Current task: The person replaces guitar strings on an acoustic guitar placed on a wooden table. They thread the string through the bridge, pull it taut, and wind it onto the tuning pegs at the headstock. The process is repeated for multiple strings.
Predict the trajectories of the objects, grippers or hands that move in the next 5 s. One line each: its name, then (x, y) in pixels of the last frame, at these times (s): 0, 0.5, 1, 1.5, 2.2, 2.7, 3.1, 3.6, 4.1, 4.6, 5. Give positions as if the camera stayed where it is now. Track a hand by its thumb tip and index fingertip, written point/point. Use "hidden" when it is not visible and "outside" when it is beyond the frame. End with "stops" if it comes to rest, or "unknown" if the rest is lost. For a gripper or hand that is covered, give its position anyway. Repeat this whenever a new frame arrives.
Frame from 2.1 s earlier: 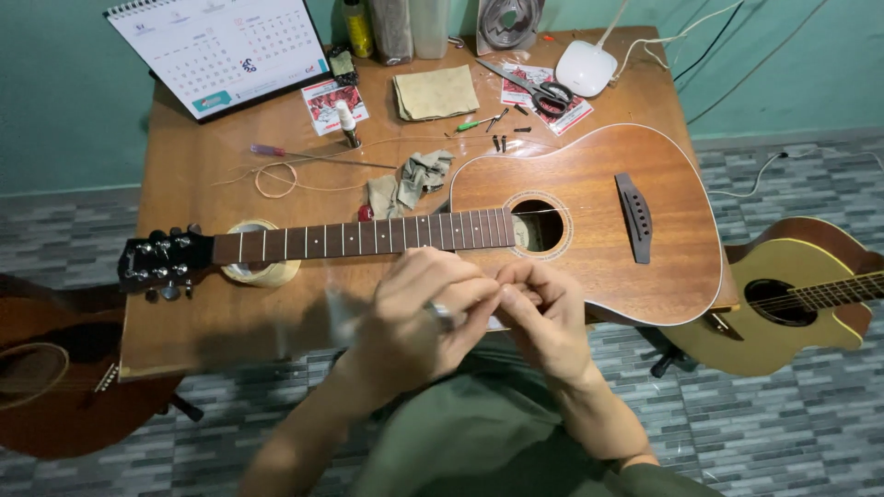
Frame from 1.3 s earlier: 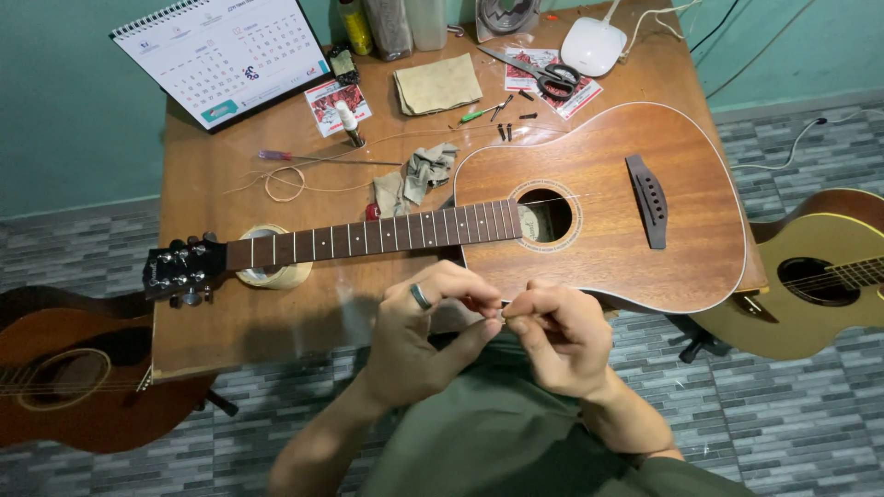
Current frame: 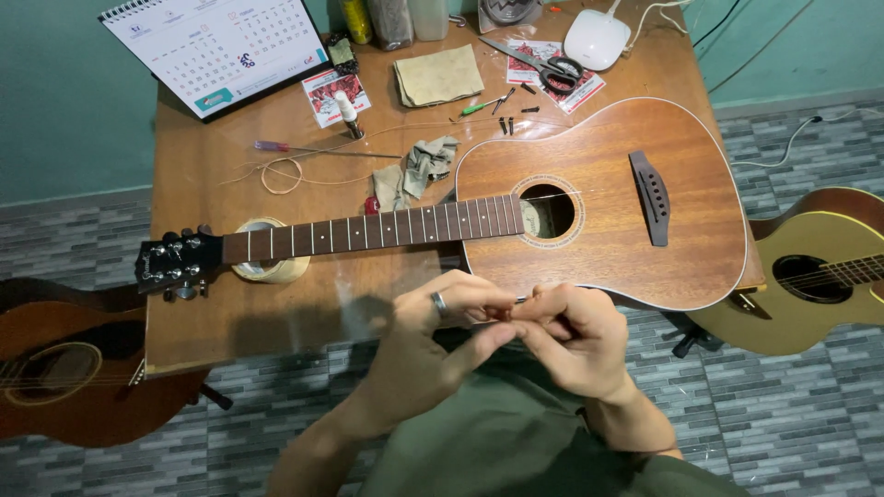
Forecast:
thin metal guitar string: (508, 315) (501, 278) (495, 267) (486, 294) (487, 297) (490, 298) (487, 303) stops
left hand: (515, 331)/(515, 306) (501, 280)/(499, 281) (505, 307)/(483, 256) (481, 299)/(478, 296) (468, 292)/(470, 299) (480, 297)/(487, 303) (479, 301)/(484, 304) (473, 297)/(479, 301) (469, 304)/(473, 303) (479, 306)/(468, 301) (471, 298)/(462, 304)
right hand: (512, 321)/(521, 322) (502, 290)/(504, 271) (500, 257)/(498, 246) (484, 300)/(478, 284) (499, 290)/(492, 280) (495, 298)/(496, 287) (489, 302)/(490, 300) (501, 303)/(508, 281) (505, 308)/(513, 299) (507, 309)/(502, 312) (513, 307)/(507, 291)

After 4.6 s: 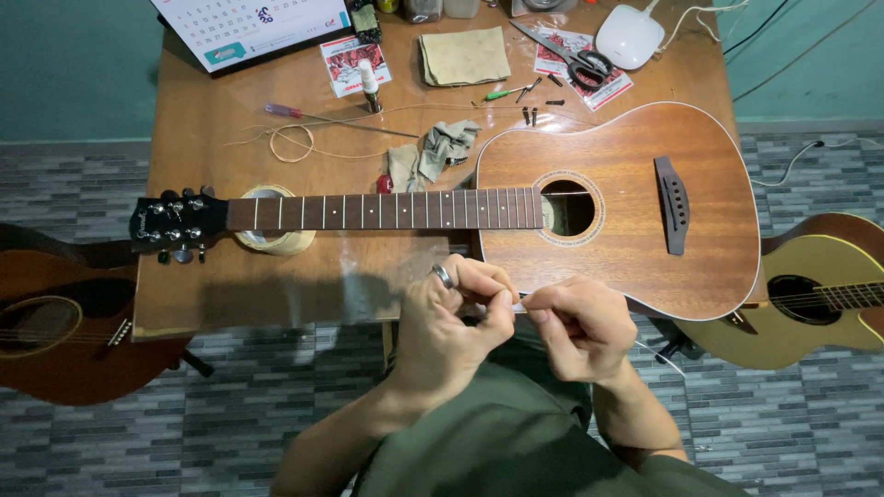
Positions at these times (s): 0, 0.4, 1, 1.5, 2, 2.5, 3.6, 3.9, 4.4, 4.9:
thin metal guitar string: (522, 302) (522, 300) (516, 316) (518, 302) (527, 305) (533, 306) (523, 313) (532, 309) (490, 273) (408, 300)
left hand: (510, 301)/(500, 294) (502, 291)/(492, 297) (501, 293)/(494, 297) (511, 304)/(510, 299) (522, 313)/(518, 309) (520, 307)/(531, 308) (523, 316)/(492, 315) (526, 310)/(494, 306) (482, 271)/(491, 258) (390, 303)/(429, 295)
right hand: (537, 306)/(529, 308) (542, 304)/(537, 287) (523, 328)/(523, 326) (525, 306)/(523, 306) (536, 307)/(532, 298) (536, 308)/(532, 305) (528, 319)/(529, 321) (541, 306)/(546, 307) (480, 282)/(485, 271) (472, 411)/(452, 397)

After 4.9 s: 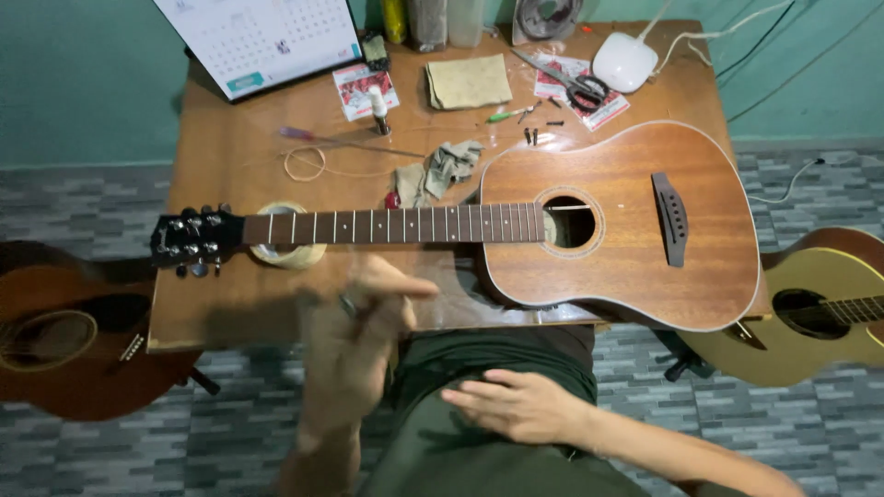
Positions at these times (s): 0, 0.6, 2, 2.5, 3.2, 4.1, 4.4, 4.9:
thin metal guitar string: (412, 300) (547, 329) (533, 333) (527, 329) (530, 325) (535, 330) (538, 335) (543, 341)
left hand: (395, 301)/(432, 295) (534, 334)/(540, 317) (530, 329)/(522, 328) (523, 328)/(514, 331) (520, 330)/(518, 336) (519, 330)/(525, 332) (523, 338)/(526, 348) (532, 344)/(531, 350)
right hand: (475, 420)/(455, 406) (557, 365)/(570, 316) (539, 342)/(540, 337) (537, 335)/(535, 332) (539, 323)/(540, 324) (542, 331)/(541, 322) (544, 335)/(548, 331) (547, 337)/(552, 340)

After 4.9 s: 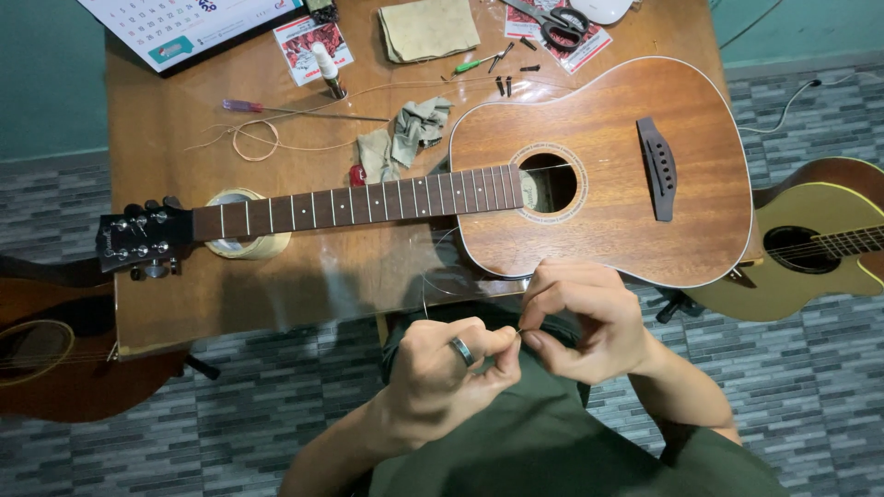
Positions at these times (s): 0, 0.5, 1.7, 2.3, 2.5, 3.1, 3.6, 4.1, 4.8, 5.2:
thin metal guitar string: (519, 331) (528, 378) (491, 299) (504, 306) (503, 306) (509, 321) (505, 330) (497, 339) (508, 352) (507, 369)
left hand: (509, 333)/(507, 342) (520, 387)/(505, 392) (493, 313)/(499, 317) (496, 318)/(498, 317) (493, 314)/(491, 315) (512, 327)/(500, 325) (509, 336)/(490, 333) (500, 346)/(484, 346) (466, 385)/(466, 336) (502, 362)/(504, 367)
right hand: (522, 330)/(528, 330) (534, 374)/(535, 372) (500, 302)/(497, 298) (506, 310)/(513, 297) (506, 316)/(511, 294) (523, 329)/(520, 319) (520, 337)/(510, 325) (513, 344)/(503, 338) (520, 368)/(527, 381) (520, 365)/(519, 370)

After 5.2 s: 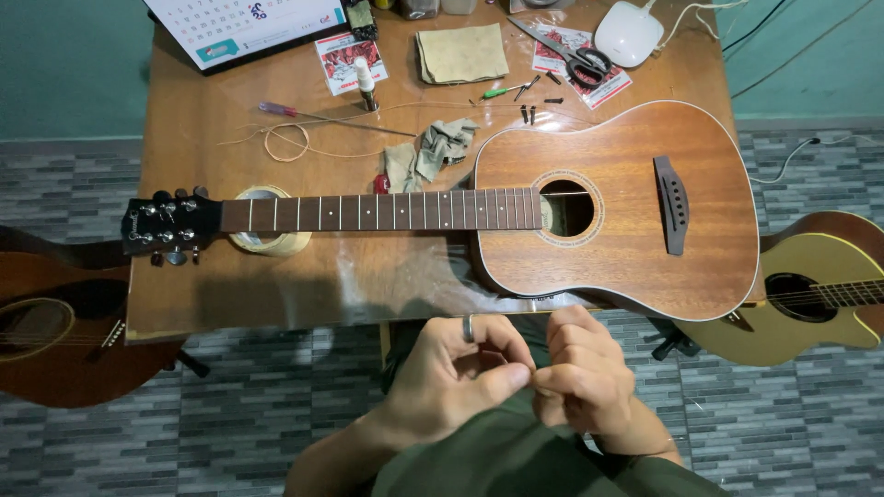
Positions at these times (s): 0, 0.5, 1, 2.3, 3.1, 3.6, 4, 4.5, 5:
thin metal guitar string: (532, 377) (508, 357) (517, 350) (537, 362) (526, 351) (522, 356) (528, 317) (522, 327) (524, 342)
left hand: (527, 369)/(529, 375) (508, 352)/(510, 350) (509, 346)/(508, 349) (522, 356)/(514, 351) (523, 347)/(513, 350) (513, 354)/(511, 354) (531, 323)/(533, 316) (523, 323)/(522, 328) (519, 344)/(513, 348)
right hand: (546, 373)/(541, 380) (528, 358)/(510, 352) (532, 351)/(528, 365) (561, 345)/(562, 349) (533, 354)/(528, 344) (532, 359)/(527, 353) (537, 323)/(527, 322) (543, 323)/(525, 320) (539, 346)/(534, 342)

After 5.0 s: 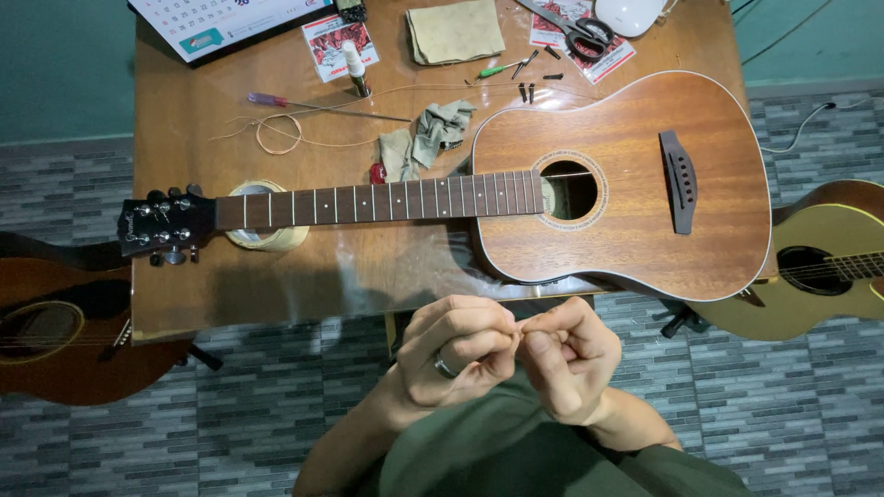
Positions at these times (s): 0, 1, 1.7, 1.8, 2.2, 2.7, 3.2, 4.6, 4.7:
thin metal guitar string: (521, 333) (504, 342) (506, 327) (505, 326) (507, 338) (498, 342) (513, 342) (531, 328) (529, 327)
left hand: (513, 336)/(507, 340) (505, 341)/(490, 343) (503, 330)/(494, 333) (508, 332)/(493, 332) (508, 332)/(494, 340) (485, 347)/(472, 347) (513, 327)/(508, 328) (522, 334)/(521, 327) (520, 332)/(520, 328)
right hand: (537, 335)/(533, 330) (526, 351)/(515, 350) (517, 332)/(506, 325) (517, 331)/(507, 321) (517, 340)/(507, 327) (522, 348)/(516, 334) (511, 325)/(504, 311) (539, 325)/(536, 325) (532, 333)/(540, 321)

